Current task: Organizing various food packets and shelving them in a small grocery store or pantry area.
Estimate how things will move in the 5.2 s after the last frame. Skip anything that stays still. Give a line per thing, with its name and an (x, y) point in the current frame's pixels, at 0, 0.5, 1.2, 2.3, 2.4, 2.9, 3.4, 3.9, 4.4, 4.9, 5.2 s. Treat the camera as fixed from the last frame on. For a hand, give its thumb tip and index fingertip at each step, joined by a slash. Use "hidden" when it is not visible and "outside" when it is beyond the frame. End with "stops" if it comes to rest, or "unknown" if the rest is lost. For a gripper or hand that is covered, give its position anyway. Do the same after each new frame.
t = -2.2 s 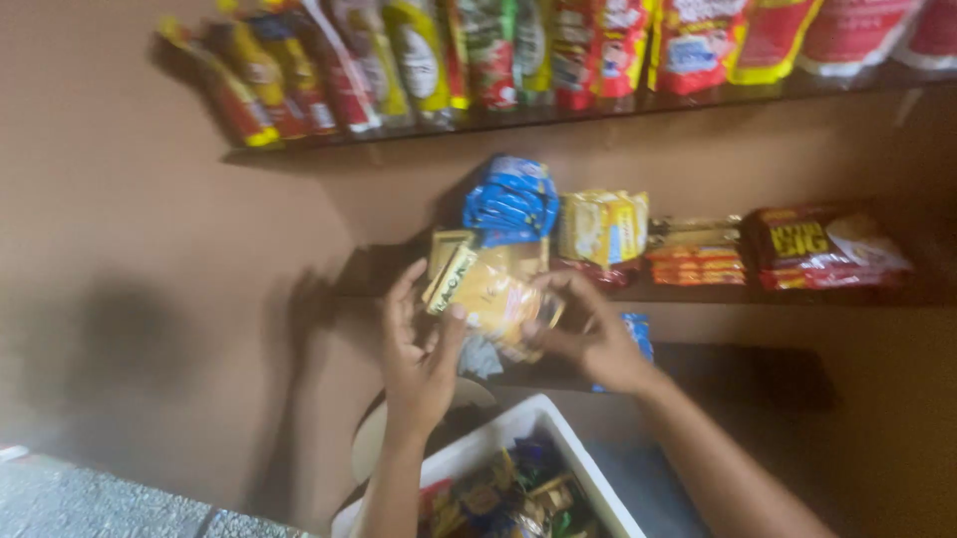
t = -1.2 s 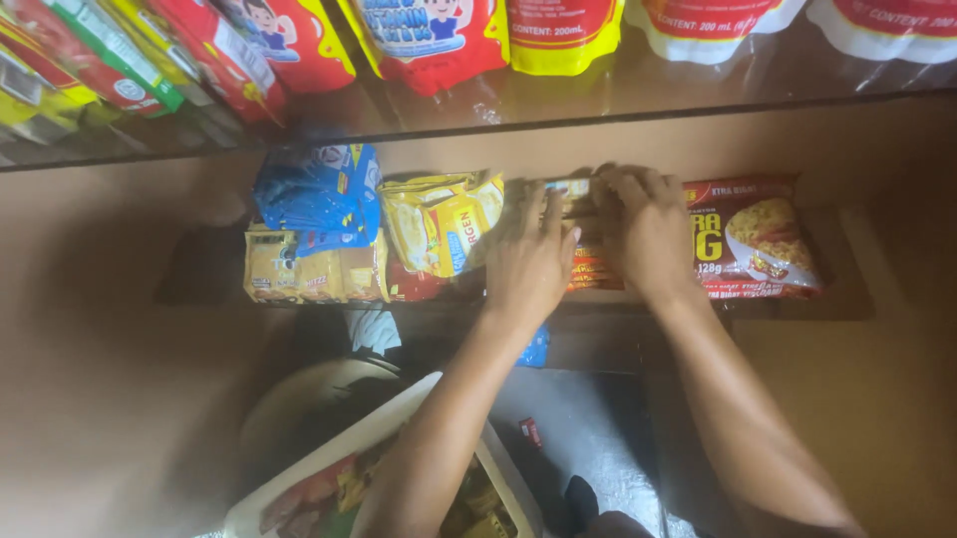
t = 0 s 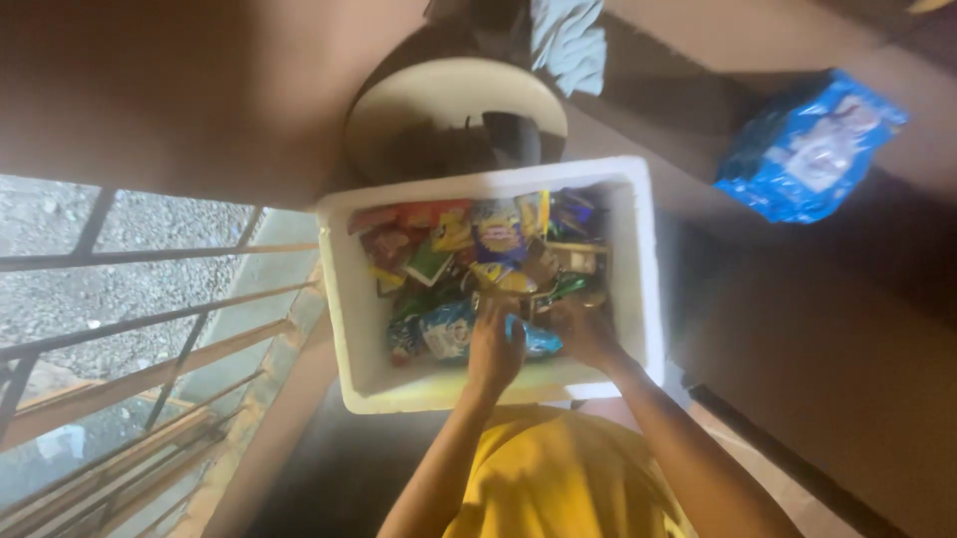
gold coffee twin sachet: hidden (514, 281) (531, 278) (563, 275) (559, 271) (789, 302) hidden hidden hidden hidden hidden
left hand: (516, 321)/(515, 307) (493, 310)/(506, 289) (495, 300)/(517, 270) (489, 252)/(462, 206) (516, 263)/(483, 191) (655, 142)/(691, 8) unknown
right hand: (551, 330)/(551, 304) (530, 315)/(537, 306) (544, 279)/(547, 291) (586, 270)/(582, 244) (592, 279)/(584, 243) unknown

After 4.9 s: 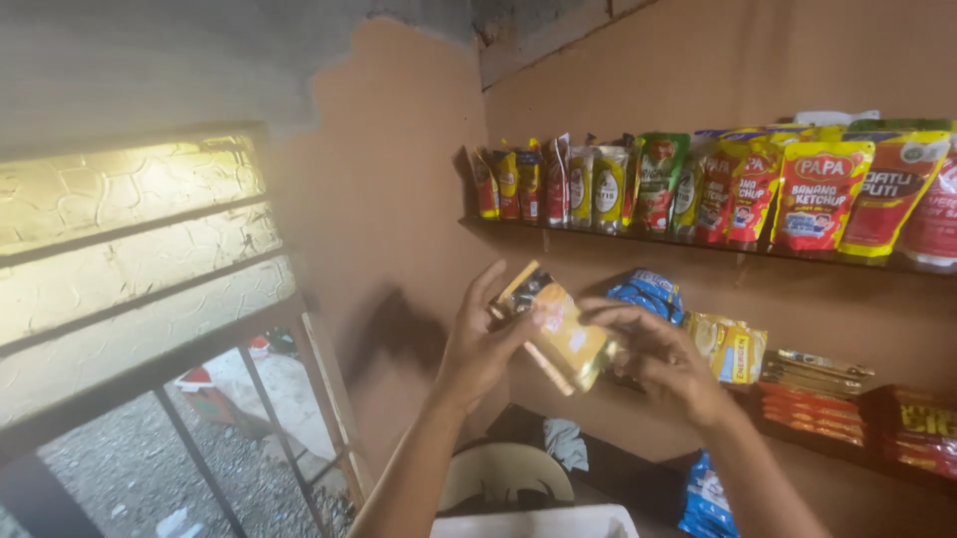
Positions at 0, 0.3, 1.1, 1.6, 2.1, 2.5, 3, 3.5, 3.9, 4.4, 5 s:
gold coffee twin sachet: (556, 329) (534, 321) (669, 382) (835, 378) (804, 377) (796, 392) stops
left hand: (536, 316)/(505, 266) (513, 293)/(508, 262) (641, 388)/(620, 346) (811, 385)/(804, 355) (801, 409)/(785, 373) (785, 431)/(771, 396) outside outside outside outside outside
right hand: (631, 377)/(596, 334) (528, 384)/(529, 349) (705, 389)/(727, 366) (855, 403)/(877, 384) (831, 398)/(842, 377) (815, 418)/(814, 403) outside outside outside outside outside

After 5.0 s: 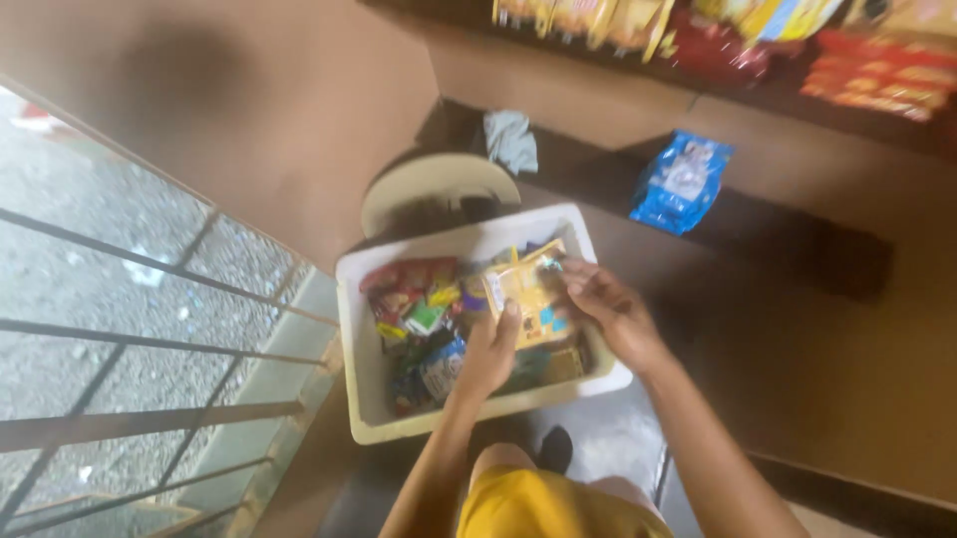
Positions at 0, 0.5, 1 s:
gold coffee twin sachet: (531, 296) (600, 258) (659, 248)
left hand: (515, 308)/(517, 321) (526, 223)/(529, 192) (595, 187)/(608, 155)
right hand: (576, 289)/(565, 268) (652, 211)/(637, 194) (827, 217)/(770, 212)

